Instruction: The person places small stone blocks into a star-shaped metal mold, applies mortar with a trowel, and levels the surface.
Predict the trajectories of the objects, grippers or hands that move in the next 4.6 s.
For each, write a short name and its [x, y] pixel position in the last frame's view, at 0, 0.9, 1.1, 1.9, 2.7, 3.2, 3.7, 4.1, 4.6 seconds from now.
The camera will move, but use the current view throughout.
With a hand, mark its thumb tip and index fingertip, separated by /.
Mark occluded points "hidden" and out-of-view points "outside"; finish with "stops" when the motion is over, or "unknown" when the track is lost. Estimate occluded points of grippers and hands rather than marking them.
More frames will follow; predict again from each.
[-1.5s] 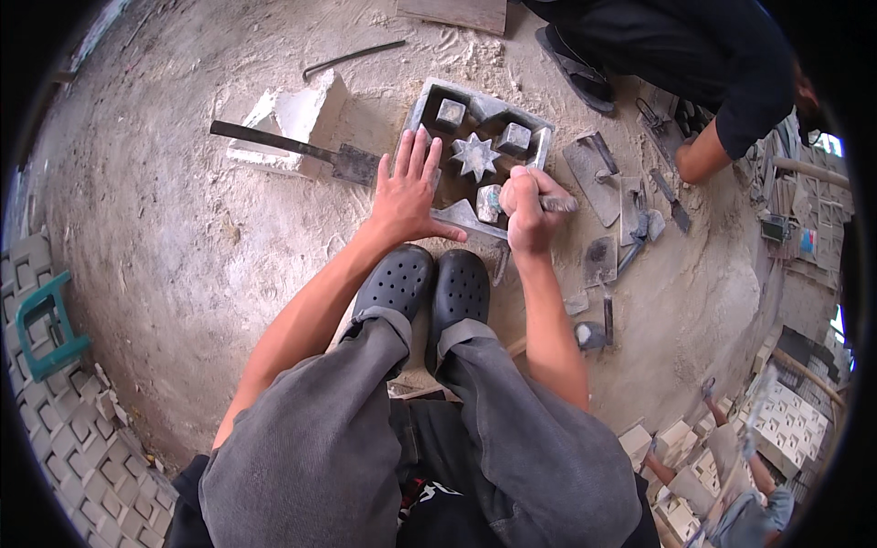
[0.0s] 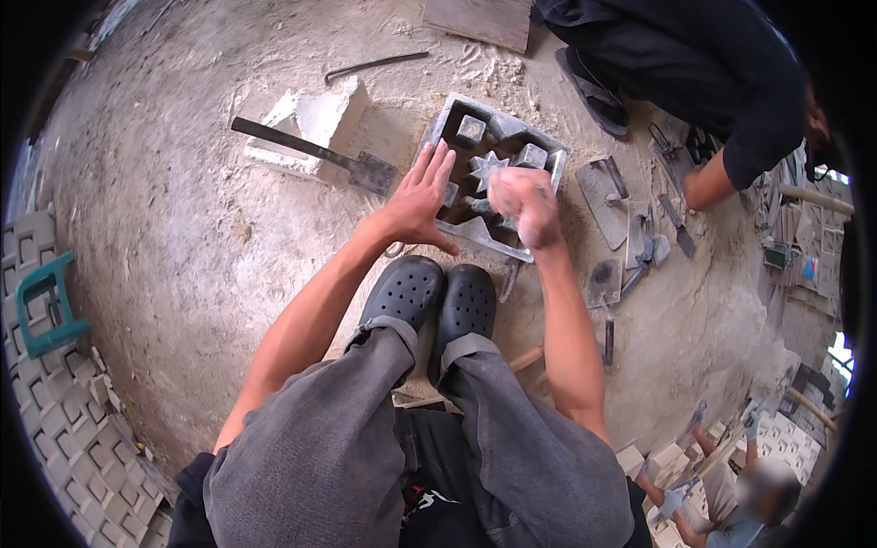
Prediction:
metal tamping tool with green shaft: [499, 204] [498, 204] [576, 196] [569, 200] [558, 195] [559, 165] [566, 167] [553, 172] [559, 171]
right hand: [506, 175]/[518, 207] [496, 173]/[491, 201] [654, 168]/[632, 219] [582, 164]/[566, 202] [569, 158]/[563, 193] [564, 135]/[568, 170] [588, 129]/[591, 168] [561, 135]/[566, 170] [584, 138]/[575, 173]

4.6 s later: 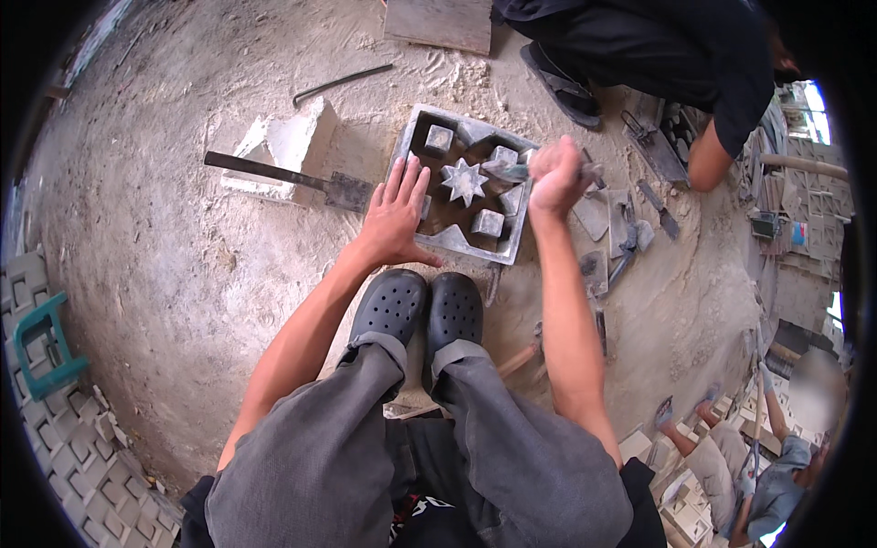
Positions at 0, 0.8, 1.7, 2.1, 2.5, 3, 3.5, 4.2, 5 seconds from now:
metal tamping tool with green shaft: [534, 173] [506, 143] [520, 136] [507, 143] [504, 133] [513, 151] [518, 143] [508, 142] [480, 129]
right hand: [557, 137]/[551, 173] [515, 96]/[516, 136] [539, 95]/[531, 126] [508, 111]/[508, 133] [501, 98]/[508, 122] [498, 127]/[509, 152] [516, 112]/[525, 136] [523, 88]/[522, 142] [468, 82]/[477, 121]

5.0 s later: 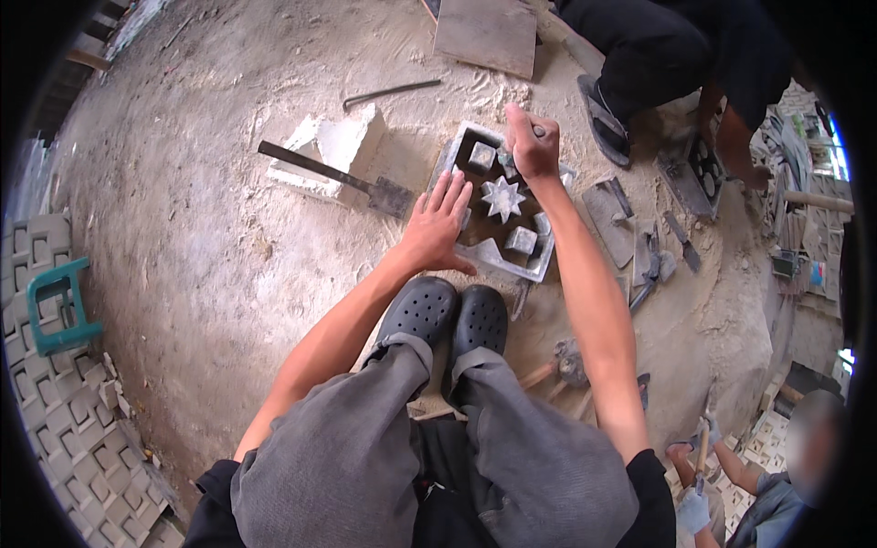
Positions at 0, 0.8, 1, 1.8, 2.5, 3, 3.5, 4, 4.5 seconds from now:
metal tamping tool with green shaft: [518, 149] [538, 150] [520, 142] [539, 139] [532, 146] [518, 145] [521, 168] [601, 153] [574, 158]
right hand: [510, 104]/[516, 142] [538, 106]/[537, 139] [509, 105]/[518, 138] [566, 93]/[550, 132] [556, 100]/[544, 131] [534, 99]/[525, 123] [523, 131]/[517, 156] [633, 103]/[624, 146] [587, 116]/[585, 154]

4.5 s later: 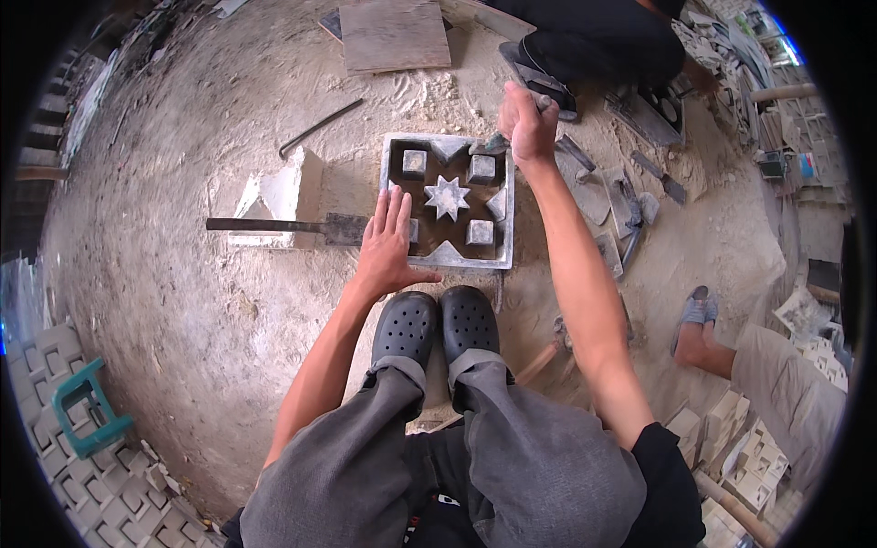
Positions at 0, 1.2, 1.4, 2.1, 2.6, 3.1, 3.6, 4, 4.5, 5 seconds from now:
metal tamping tool with green shaft: [508, 133] [511, 136] [488, 150] [478, 153] [511, 170] [513, 202] [521, 222] [520, 224] [550, 225] [528, 235]
right hand: [508, 85]/[519, 124] [547, 70]/[540, 109] [497, 101]/[499, 136] [463, 107]/[479, 142] [518, 133]/[523, 174] [518, 164]/[524, 204] [533, 191]/[535, 231] [533, 197]/[540, 234] [600, 187]/[586, 236] [541, 204]/[528, 238]

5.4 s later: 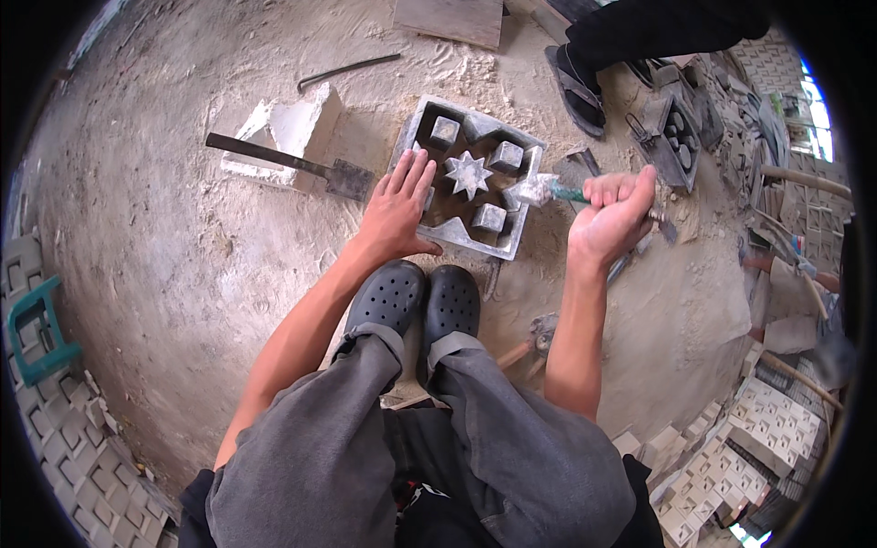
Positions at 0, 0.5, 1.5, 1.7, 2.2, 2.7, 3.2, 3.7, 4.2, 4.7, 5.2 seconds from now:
metal tamping tool with green shaft: [578, 196] [533, 163] [534, 176] [540, 174] [533, 172] [546, 159] [549, 165] [523, 178] [536, 171] [539, 192] [527, 190]
right hand: [653, 168]/[621, 204] [560, 107]/[562, 149] [539, 139]/[537, 172] [562, 133]/[552, 169] [559, 134]/[544, 159] [581, 108]/[580, 153] [585, 121]/[572, 152] [551, 135]/[534, 168] [553, 126]/[548, 169] [544, 147]/[537, 183] [531, 149]/[536, 183]

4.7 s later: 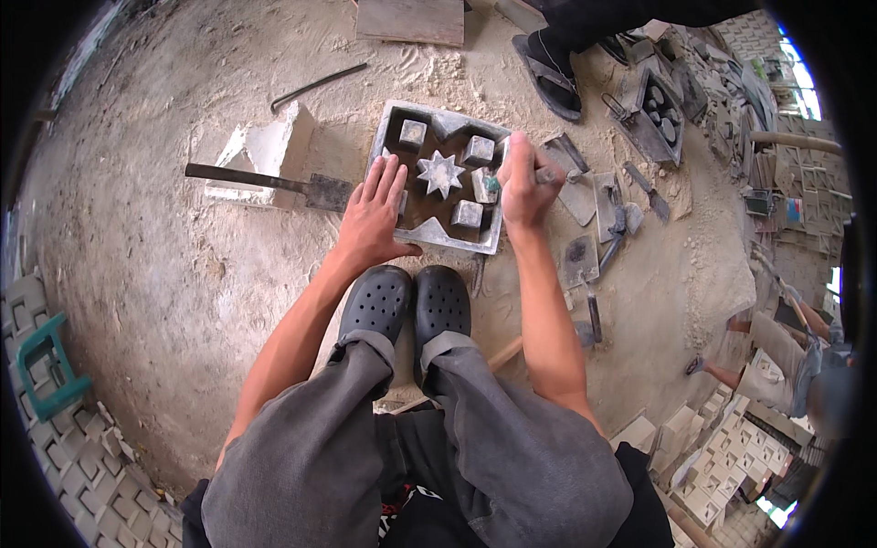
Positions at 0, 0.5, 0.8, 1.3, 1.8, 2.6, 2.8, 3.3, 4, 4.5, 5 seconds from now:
metal tamping tool with green shaft: [507, 181] [495, 180] [494, 184] [502, 191] [503, 196] [478, 193] [487, 183] [466, 208] [468, 210] [456, 199] [446, 197]
right hand: [506, 134]/[505, 171] [494, 139]/[504, 172] [495, 142]/[501, 178] [539, 148]/[531, 185] [534, 162]/[533, 201] [488, 159]/[487, 188] [503, 137]/[505, 172] [482, 177]/[473, 202] [460, 178]/[454, 206] [473, 160]/[481, 202] [439, 169]/[438, 198]

